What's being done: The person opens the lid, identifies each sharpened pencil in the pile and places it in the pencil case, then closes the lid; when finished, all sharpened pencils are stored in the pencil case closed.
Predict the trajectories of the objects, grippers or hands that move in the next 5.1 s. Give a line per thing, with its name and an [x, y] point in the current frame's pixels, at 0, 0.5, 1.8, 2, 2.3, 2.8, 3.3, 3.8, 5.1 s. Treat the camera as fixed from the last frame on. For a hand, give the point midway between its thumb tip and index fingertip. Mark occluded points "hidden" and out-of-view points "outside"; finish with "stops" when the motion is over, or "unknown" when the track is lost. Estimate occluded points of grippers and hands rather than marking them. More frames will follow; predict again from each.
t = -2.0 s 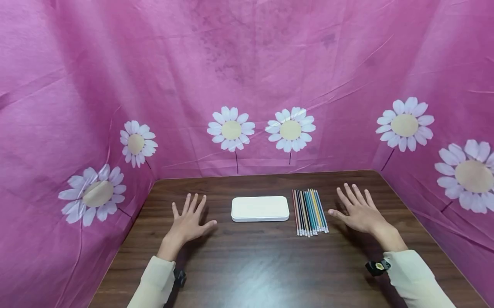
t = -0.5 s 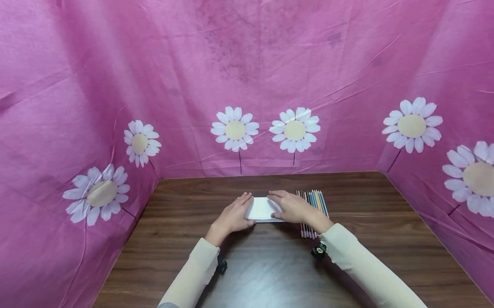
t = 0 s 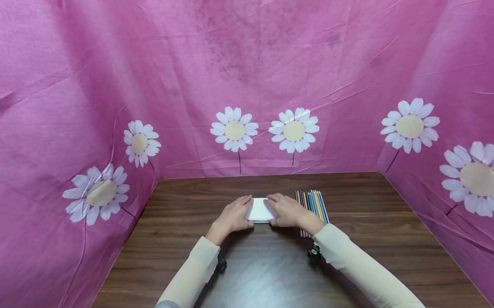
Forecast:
white pencil case: [262, 210] [261, 210] [262, 210] [262, 210] [263, 206] [263, 199] stops
light blue pencil: [324, 207] [324, 207] [324, 207] [324, 207] [324, 207] [324, 207] [324, 207] [324, 207] [331, 215]
left hand: [257, 213] [257, 213] [247, 208] [245, 208] [246, 209] stops
right hand: [273, 212] [272, 216] [272, 207] [274, 203] [278, 190] [289, 175] [290, 174] [300, 174] [336, 210]

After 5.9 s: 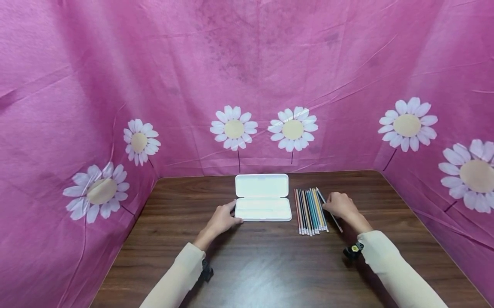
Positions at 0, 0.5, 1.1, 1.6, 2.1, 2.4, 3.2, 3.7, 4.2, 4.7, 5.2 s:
light blue pencil: [330, 210] [318, 199] [294, 191] [274, 192] [261, 200] [260, 204] [259, 209] stops
right hand: [335, 209] [323, 198] [301, 193] [280, 194] [269, 201] [268, 205] [268, 210] [269, 208] [282, 199] [311, 196] [331, 205]

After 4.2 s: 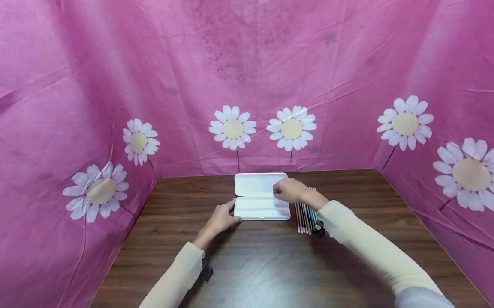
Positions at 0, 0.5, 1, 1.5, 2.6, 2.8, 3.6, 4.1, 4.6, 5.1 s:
pale teal pencil: [322, 214] [322, 214] [322, 214] [322, 210] [322, 205] [318, 202] [280, 190] [266, 195] [261, 202] [261, 204]
right hand: [281, 198] [309, 194] [328, 203] [330, 209] [328, 206] [325, 204] [289, 194] [274, 197] [270, 202] unknown

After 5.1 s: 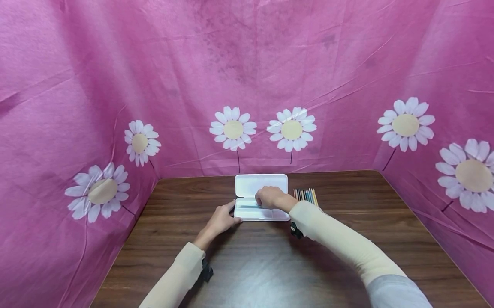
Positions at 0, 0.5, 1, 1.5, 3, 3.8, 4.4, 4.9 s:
yellow pencil: [319, 213] [319, 213] [319, 213] [319, 213] [324, 209] [317, 201] [294, 192] [274, 194]

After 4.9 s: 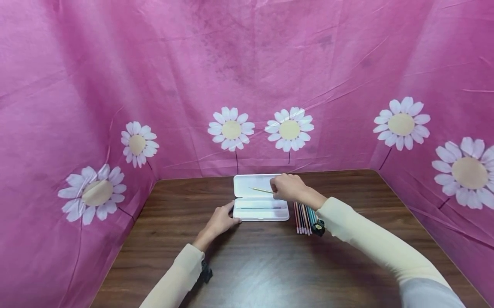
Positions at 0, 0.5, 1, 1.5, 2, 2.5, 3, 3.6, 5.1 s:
yellow pencil: [273, 193] [263, 198] [261, 204] stops
yellow pencil: [315, 212] [315, 212] [315, 212] [315, 212] [315, 212] [315, 212] [315, 212] [316, 209] [305, 196]
right hand: [282, 195] [273, 200] [269, 204] [268, 207] [269, 204] [283, 196] [312, 196] [323, 207] [310, 197]

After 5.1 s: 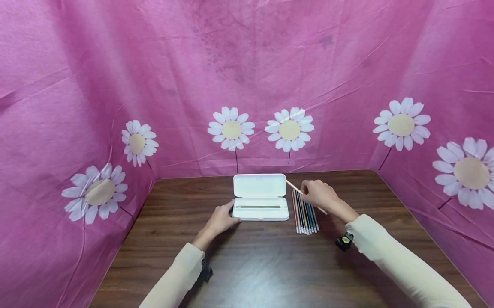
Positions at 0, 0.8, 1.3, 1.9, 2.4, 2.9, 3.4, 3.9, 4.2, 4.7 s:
yellow pencil: [305, 196] [267, 198] [259, 201] stops
right hand: [310, 197] [276, 200] [267, 203] [265, 206] [265, 206] [279, 197] [297, 192] [316, 202] [320, 208] [325, 212]

